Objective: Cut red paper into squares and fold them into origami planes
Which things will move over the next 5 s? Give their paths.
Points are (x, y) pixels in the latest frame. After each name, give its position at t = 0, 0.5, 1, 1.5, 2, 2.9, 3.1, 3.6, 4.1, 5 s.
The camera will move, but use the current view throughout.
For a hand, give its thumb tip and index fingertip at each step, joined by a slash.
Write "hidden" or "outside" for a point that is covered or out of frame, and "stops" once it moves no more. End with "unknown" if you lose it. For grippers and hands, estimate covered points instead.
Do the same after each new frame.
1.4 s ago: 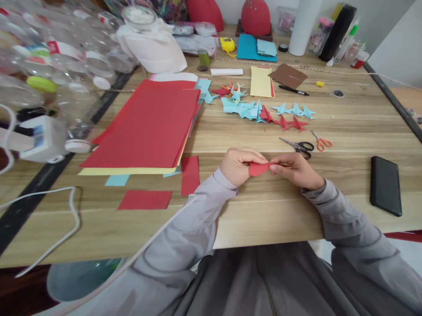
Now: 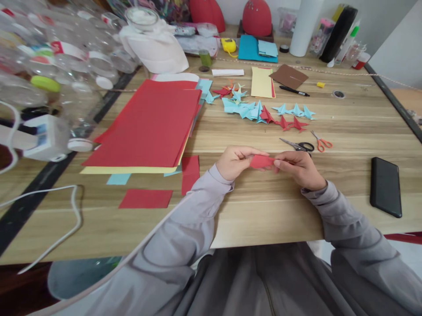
left hand: (267, 159)/(270, 159) (275, 168)/(271, 158) (274, 164)/(271, 162) (272, 163)/(270, 164) (274, 162)/(268, 164) (264, 145)/(264, 160) (268, 149)/(266, 160) (266, 147)/(264, 158) (268, 148)/(268, 160) (269, 163)/(270, 166)
right hand: (273, 161)/(275, 172) (271, 162)/(274, 173) (270, 165)/(272, 172) (271, 164)/(275, 174) (270, 165)/(267, 166) (272, 161)/(270, 163) (272, 160)/(271, 162) (272, 160)/(272, 162) (270, 162)/(271, 164) (271, 164)/(268, 167)

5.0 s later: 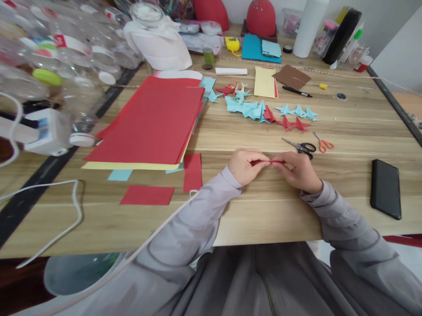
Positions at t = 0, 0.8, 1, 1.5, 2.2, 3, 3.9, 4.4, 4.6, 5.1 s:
partly folded red origami paper: (271, 162) (273, 158) (273, 159) (272, 156) (267, 160) (266, 153) (269, 147) stops
left hand: (271, 162)/(272, 165) (270, 159)/(272, 161) (272, 160)/(273, 163) (270, 157)/(271, 156) (272, 152)/(268, 157) (272, 158)/(270, 140) (269, 153)/(267, 148) (268, 155)/(268, 149) (268, 156)/(269, 152) (269, 153)/(269, 154)
right hand: (273, 164)/(271, 166) (273, 161)/(273, 159) (274, 160)/(272, 164) (276, 158)/(274, 162) (274, 159)/(274, 159) (274, 154)/(274, 153) (291, 142)/(289, 132) (268, 151)/(263, 146) (271, 150)/(269, 148) (269, 156)/(270, 151)

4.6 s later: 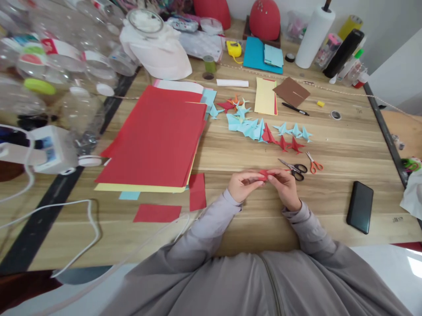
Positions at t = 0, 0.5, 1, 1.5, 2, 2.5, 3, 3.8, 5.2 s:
left hand: (265, 183)/(266, 178) (266, 182)/(266, 180) (266, 180)/(265, 179) (268, 184)/(265, 179) (268, 179)/(264, 180) (267, 178)/(262, 179) (263, 174)/(258, 172) (268, 181)/(260, 174) (267, 181)/(261, 176)

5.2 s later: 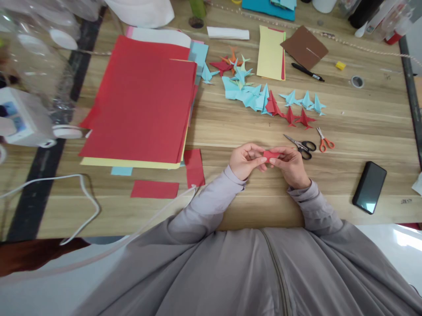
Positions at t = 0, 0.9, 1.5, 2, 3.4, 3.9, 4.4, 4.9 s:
partly folded red origami paper: (271, 155) (269, 151) (254, 147) (276, 157) (266, 155) (267, 151) (266, 146) (263, 148)
left hand: (271, 159)/(265, 153) (273, 158)/(268, 157) (253, 145)/(247, 147) (269, 158)/(267, 150) (270, 161)/(275, 159) (268, 159)/(269, 146) (272, 159)/(271, 156) (272, 158)/(269, 156)
right hand: (269, 161)/(270, 152) (274, 154)/(270, 141) (275, 159)/(271, 151) (282, 151)/(283, 153) (272, 162)/(271, 159) (278, 152)/(277, 154) (272, 158)/(272, 157) (271, 162)/(270, 158)

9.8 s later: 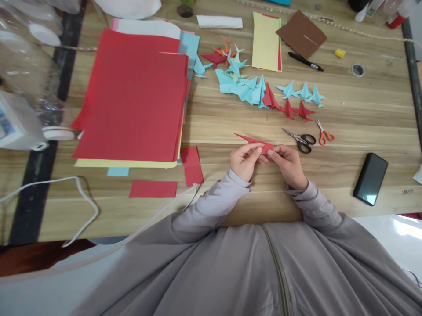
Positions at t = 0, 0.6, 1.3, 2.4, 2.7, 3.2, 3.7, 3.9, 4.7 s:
partly folded red origami paper: (260, 145) (261, 146) (261, 143) (260, 143) (274, 145) (277, 149) (281, 144) (281, 143) (282, 150)
left hand: (266, 146)/(265, 146) (268, 151)/(263, 147) (266, 147)/(263, 147) (271, 152)/(266, 154) (257, 145)/(251, 141) (266, 152)/(271, 149) (271, 151)/(268, 150) (271, 150)/(267, 151) (267, 158)/(272, 158)
right hand: (268, 151)/(269, 158) (268, 152)/(267, 160) (270, 150)/(268, 157) (268, 153)/(270, 159) (282, 149)/(289, 155) (285, 148)/(289, 156) (272, 155)/(269, 156) (269, 156)/(270, 158) (269, 158)/(268, 158)

